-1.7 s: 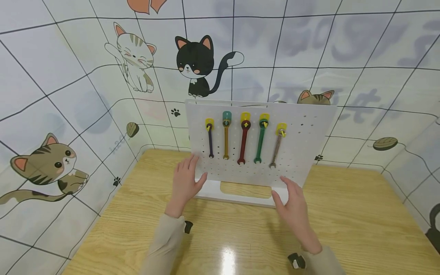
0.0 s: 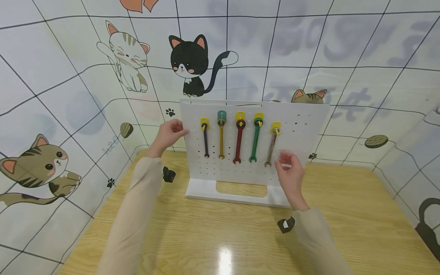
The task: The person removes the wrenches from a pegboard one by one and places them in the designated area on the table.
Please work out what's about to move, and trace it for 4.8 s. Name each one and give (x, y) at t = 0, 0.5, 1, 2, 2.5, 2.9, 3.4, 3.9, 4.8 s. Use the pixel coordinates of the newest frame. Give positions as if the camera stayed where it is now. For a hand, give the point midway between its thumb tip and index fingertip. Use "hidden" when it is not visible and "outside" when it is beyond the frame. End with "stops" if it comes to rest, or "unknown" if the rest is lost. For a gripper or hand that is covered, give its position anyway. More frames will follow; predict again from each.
silver wrench: (272, 149) (272, 149) (271, 148) (272, 150) (273, 150) (274, 151) (273, 154) (273, 159) (279, 161)
right hand: (282, 157) (277, 152) (274, 148) (276, 149) (276, 151) (277, 152) (275, 156) (274, 166) (281, 164)

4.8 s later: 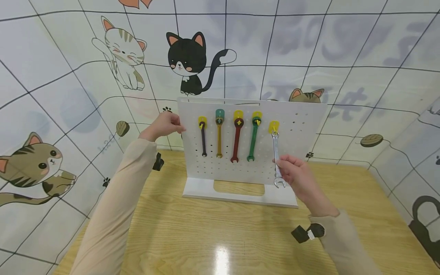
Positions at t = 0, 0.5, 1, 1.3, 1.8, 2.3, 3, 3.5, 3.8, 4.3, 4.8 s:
silver wrench: (277, 160) (276, 155) hidden hidden (295, 192) (305, 209) (316, 229) (317, 235) (317, 237) stops
right hand: (280, 163) (284, 157) (288, 171) (290, 180) (295, 198) (303, 214) (317, 234) (318, 240) (318, 241) (318, 245) (319, 247)

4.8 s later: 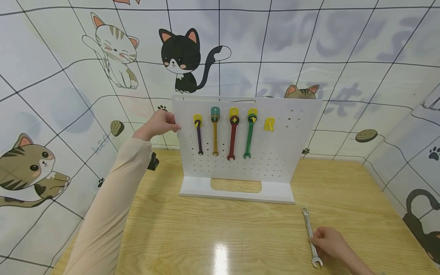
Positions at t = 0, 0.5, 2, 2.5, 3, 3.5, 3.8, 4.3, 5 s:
silver wrench: (311, 236) (310, 236) (301, 236) stops
right hand: (316, 243) (317, 243) (294, 199) (283, 181) (272, 165) (258, 149) (254, 144) (251, 139) (251, 141)

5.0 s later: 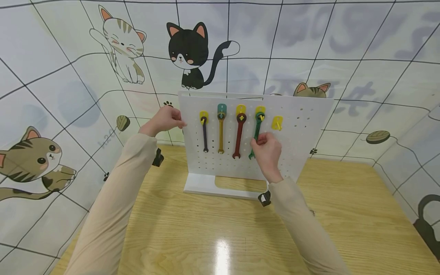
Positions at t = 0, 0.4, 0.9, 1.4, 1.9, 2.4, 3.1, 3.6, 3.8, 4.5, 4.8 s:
green wrench: (256, 136) (257, 137) (257, 139) (257, 142) (256, 145) (259, 148) (261, 150) (264, 146) (266, 144) (273, 148) (276, 156)
right hand: (258, 139) (259, 141) (259, 145) (259, 147) (257, 151) (259, 159) (262, 157) (266, 151) (267, 148) (275, 154) (278, 162)

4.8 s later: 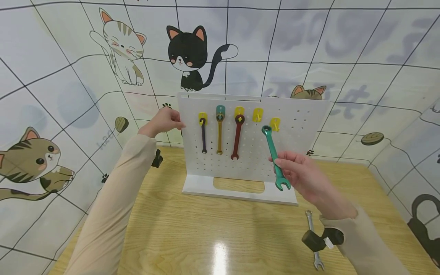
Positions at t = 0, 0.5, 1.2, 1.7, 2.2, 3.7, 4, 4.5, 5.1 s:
green wrench: (274, 157) (277, 172) (281, 186) (283, 196) (293, 206) (325, 232) (326, 234) stops
right hand: (275, 162) (279, 178) (283, 192) (284, 202) (294, 211) (324, 239) (328, 240) (330, 243) (329, 247)

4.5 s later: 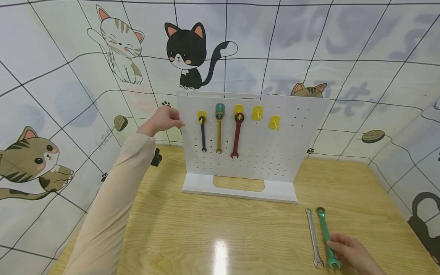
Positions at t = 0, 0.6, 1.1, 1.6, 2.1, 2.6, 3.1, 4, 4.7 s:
right hand: (331, 242) (330, 245) (332, 247) (328, 238) (314, 221) (300, 208) (285, 196) (266, 177) (251, 153)

